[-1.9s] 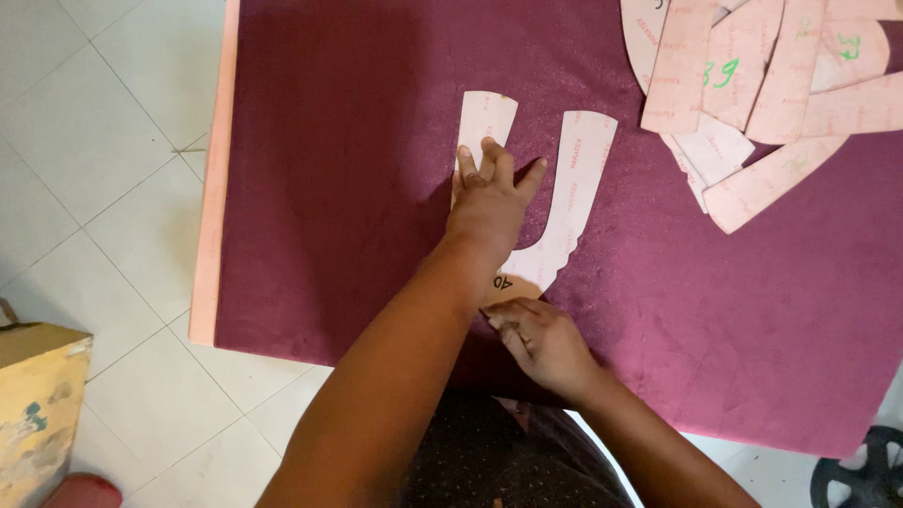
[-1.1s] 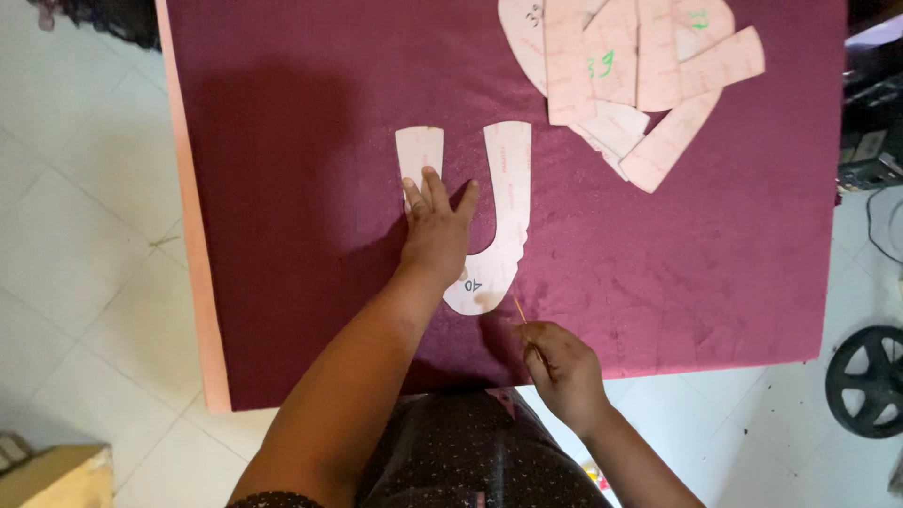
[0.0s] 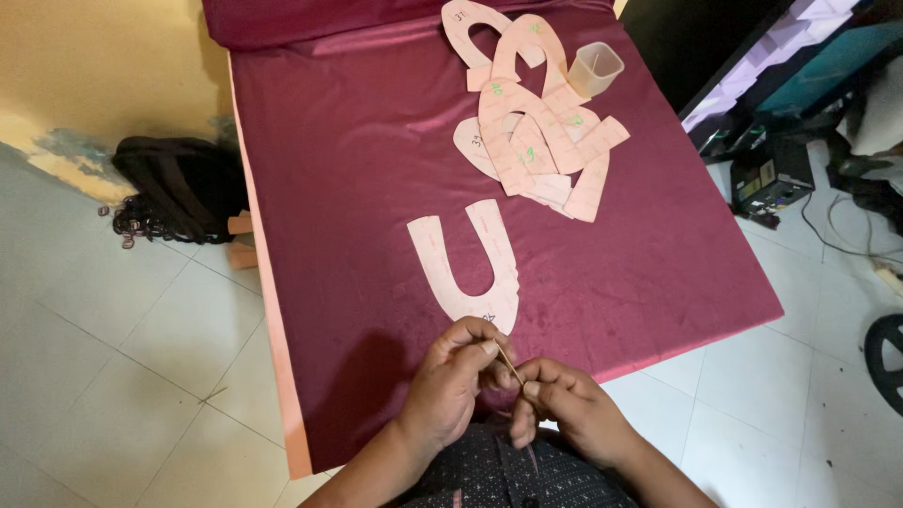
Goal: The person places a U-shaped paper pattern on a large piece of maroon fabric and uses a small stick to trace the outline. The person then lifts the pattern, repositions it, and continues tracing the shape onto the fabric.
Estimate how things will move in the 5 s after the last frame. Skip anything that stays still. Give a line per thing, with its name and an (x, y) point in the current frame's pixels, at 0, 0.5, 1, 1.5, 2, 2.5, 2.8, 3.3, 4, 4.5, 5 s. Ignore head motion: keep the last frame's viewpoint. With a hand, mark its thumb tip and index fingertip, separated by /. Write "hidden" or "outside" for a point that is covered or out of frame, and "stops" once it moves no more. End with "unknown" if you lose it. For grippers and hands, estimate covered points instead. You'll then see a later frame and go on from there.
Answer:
thin yellow tracing stick: (512, 368) (544, 361) (554, 393) (591, 405) (606, 382) (597, 393) (593, 399) (597, 391) (593, 384) hidden hidden
left hand: (492, 348)/(501, 348) (523, 364)/(514, 357) (525, 386)/(516, 376) (537, 404)/(530, 403) (534, 395)/(542, 385) (532, 393)/(537, 398) (527, 394)/(534, 398) (535, 404)/(536, 404) (534, 403)/(540, 404) (496, 399)/(504, 415) (511, 387)/(510, 410)
right hand: (532, 383)/(512, 389) (588, 366)/(572, 364) (589, 395)/(572, 396) (591, 411)/(568, 395) (609, 388)/(591, 369) (596, 400)/(576, 382) (595, 407)/(574, 388) (600, 396)/(579, 379) (598, 389)/(577, 375) (628, 467)/(603, 436) (626, 483)/(602, 451)

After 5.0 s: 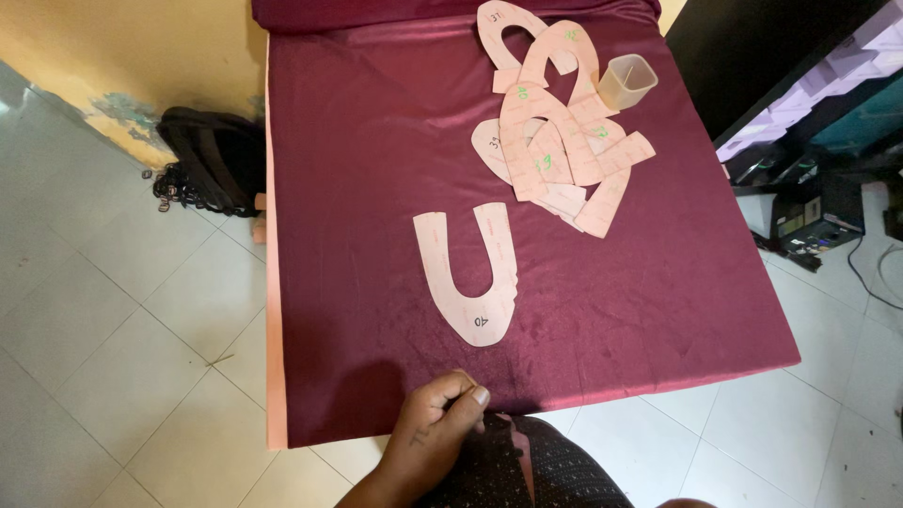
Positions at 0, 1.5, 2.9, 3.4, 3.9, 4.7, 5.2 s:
thin yellow tracing stick: hidden (545, 333) (496, 365) (477, 355) (467, 347) (516, 333) (461, 327)
left hand: (485, 393)/(481, 417) (453, 346)/(475, 330) (452, 341)/(474, 326) (446, 332)/(471, 314) (444, 328)/(470, 313) (465, 356)/(475, 335) (491, 407)/(492, 389)
right hand: outside/(559, 473) (547, 333)/(545, 328) (499, 374)/(497, 362) (484, 360)/(479, 351) (475, 352)/(473, 343) (518, 338)/(515, 334) (467, 328)/(462, 325)

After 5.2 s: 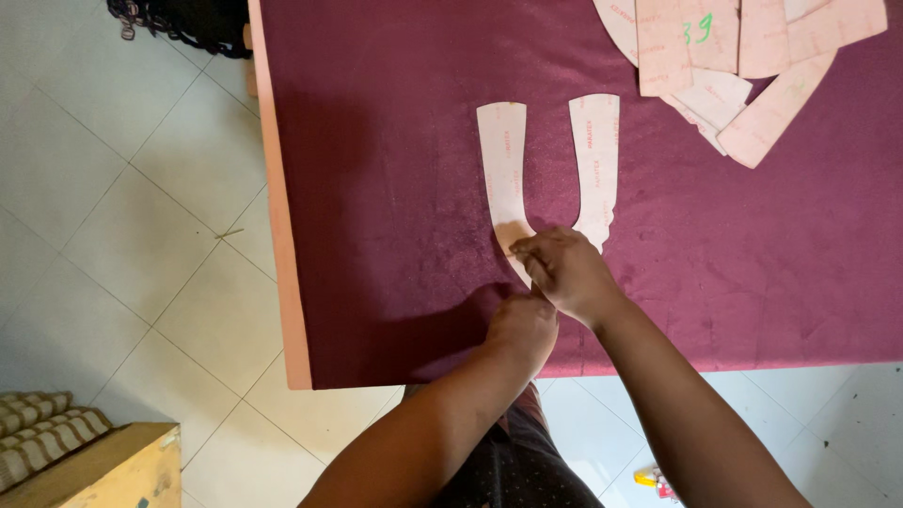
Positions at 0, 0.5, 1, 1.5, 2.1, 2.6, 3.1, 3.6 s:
U-shaped paper pattern with black 40: (543, 243) (543, 243) (543, 243) (550, 248) (554, 242) (675, 291) (684, 323) (639, 272)
thin yellow tracing stick: (515, 254) (514, 246) (521, 268) (555, 240) (595, 207) (778, 300) hidden hidden
left hand: (532, 336)/(534, 315) (541, 325)/(541, 305) (526, 346)/(525, 326) (477, 342)/(502, 306) (407, 353)/(416, 321) (408, 359)/(418, 321) (439, 330)/(428, 306) (522, 320)/(519, 285)
right hand: (524, 257)/(516, 250) (522, 253)/(515, 245) (533, 277)/(523, 268) (561, 223)/(616, 192) (553, 206)/(632, 197) (740, 271)/(738, 292) (757, 316)/(740, 318) (684, 295)/(662, 277)

